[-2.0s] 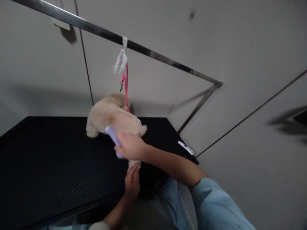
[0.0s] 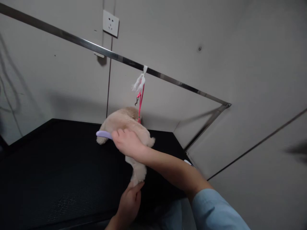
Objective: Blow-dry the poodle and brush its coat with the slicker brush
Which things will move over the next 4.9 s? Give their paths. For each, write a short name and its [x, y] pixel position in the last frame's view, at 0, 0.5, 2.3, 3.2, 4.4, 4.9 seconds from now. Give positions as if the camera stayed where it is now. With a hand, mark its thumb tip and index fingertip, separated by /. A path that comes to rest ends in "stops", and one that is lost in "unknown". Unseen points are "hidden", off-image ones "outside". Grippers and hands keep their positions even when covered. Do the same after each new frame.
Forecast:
lavender slicker brush: [108, 135] [127, 151] [135, 169] [137, 165] [143, 155] [136, 166]
cream poodle: [126, 127] [127, 129] [133, 135] [133, 136] [132, 133] [141, 133]
left hand: [136, 189]/[144, 181] [134, 190]/[143, 184] [121, 188]/[115, 175] [117, 192]/[114, 195] [117, 179]/[114, 184] unknown
right hand: [115, 148]/[113, 144] [126, 149]/[128, 145] [138, 158]/[140, 155] [140, 164]/[142, 161] [146, 144]/[146, 147] [134, 154]/[134, 155]

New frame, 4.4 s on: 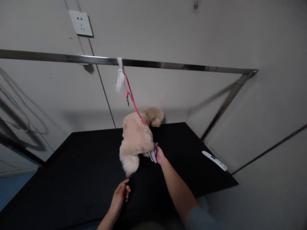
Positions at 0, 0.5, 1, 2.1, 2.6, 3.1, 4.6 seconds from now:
lavender slicker brush: [153, 154] [148, 166] [167, 176] [133, 185] [151, 148] [137, 164] [137, 171]
cream poodle: [138, 133] [147, 132] [156, 131] [145, 147] [145, 151] [148, 143] [148, 142]
right hand: [155, 142]/[155, 145] [144, 154]/[144, 155] [167, 177]/[168, 176] [138, 172]/[141, 166] [141, 152]/[145, 150] [134, 157]/[140, 155] [135, 168]/[137, 166]

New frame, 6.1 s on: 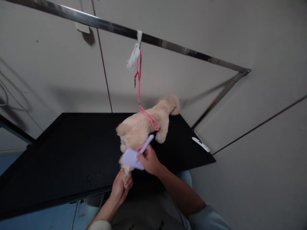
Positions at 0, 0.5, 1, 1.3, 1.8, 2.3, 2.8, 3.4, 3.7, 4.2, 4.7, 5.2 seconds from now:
lavender slicker brush: [135, 157] [150, 139] [147, 144] [145, 145] [142, 149] [136, 159] [137, 158] [138, 160] [142, 157] [139, 163] [142, 157] [143, 140]
right hand: [138, 150]/[139, 145] [143, 144]/[145, 141] [143, 149]/[146, 146] [141, 151]/[143, 147] [141, 150]/[142, 146] [140, 153]/[141, 149] [141, 152]/[142, 149] [143, 153]/[143, 149] [144, 153]/[144, 149] [144, 155]/[144, 151] [143, 153]/[144, 149] [139, 146]/[141, 141]

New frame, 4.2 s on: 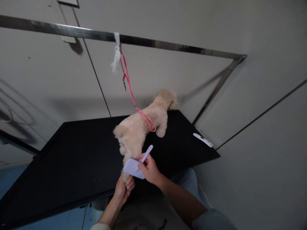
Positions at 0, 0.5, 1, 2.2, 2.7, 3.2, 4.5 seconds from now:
lavender slicker brush: [137, 166] [139, 160] [139, 143] [131, 172] [135, 158] [140, 146] [129, 171]
left hand: [130, 169]/[127, 177] [129, 171]/[125, 180] [130, 171]/[124, 181] [135, 178]/[136, 182] [132, 178]/[133, 183] [125, 183]/[124, 185] [120, 187]/[116, 194]
right hand: [142, 158]/[142, 154] [141, 156]/[142, 152] [135, 149]/[137, 144] [131, 162]/[133, 159] [133, 159]/[133, 153] [139, 150]/[140, 144] [132, 160]/[134, 156]

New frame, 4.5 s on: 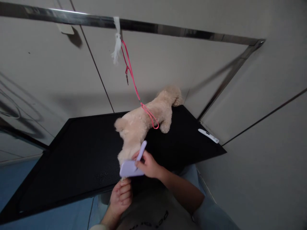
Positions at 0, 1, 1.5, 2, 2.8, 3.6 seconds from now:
lavender slicker brush: [134, 165] [132, 145] [125, 143] [136, 157] [135, 165] [131, 167]
left hand: [125, 181]/[122, 187] [136, 176]/[137, 182] [138, 177]/[140, 183] [139, 179]/[142, 178] [128, 176]/[125, 186] [115, 175]/[99, 189]
right hand: [136, 155]/[139, 151] [127, 151]/[131, 148] [128, 147]/[130, 143] [134, 145]/[137, 140] [138, 151]/[141, 146] [140, 154]/[143, 152]

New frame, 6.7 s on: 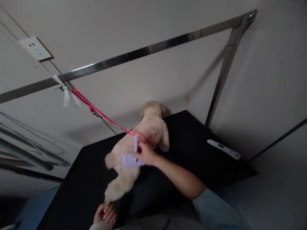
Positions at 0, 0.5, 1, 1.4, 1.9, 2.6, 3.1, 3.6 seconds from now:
lavender slicker brush: [133, 157] [128, 160] [127, 142] [124, 144] [122, 177] [110, 203] [111, 182] [112, 163]
cream poodle: [141, 138] [139, 138] [136, 147] [139, 147] [135, 145] [131, 149] stops
left hand: [108, 201]/[104, 214] [105, 210]/[101, 222] [109, 213]/[106, 224] [115, 212]/[114, 224] [119, 216]/[123, 226] [127, 219]/[131, 221] [130, 215]/[133, 213] [128, 217]/[133, 216]
right hand: [133, 150]/[137, 147] [129, 154]/[133, 150] [122, 150]/[126, 149] [118, 152]/[122, 149] [118, 179]/[123, 176] [108, 194]/[112, 185] unknown

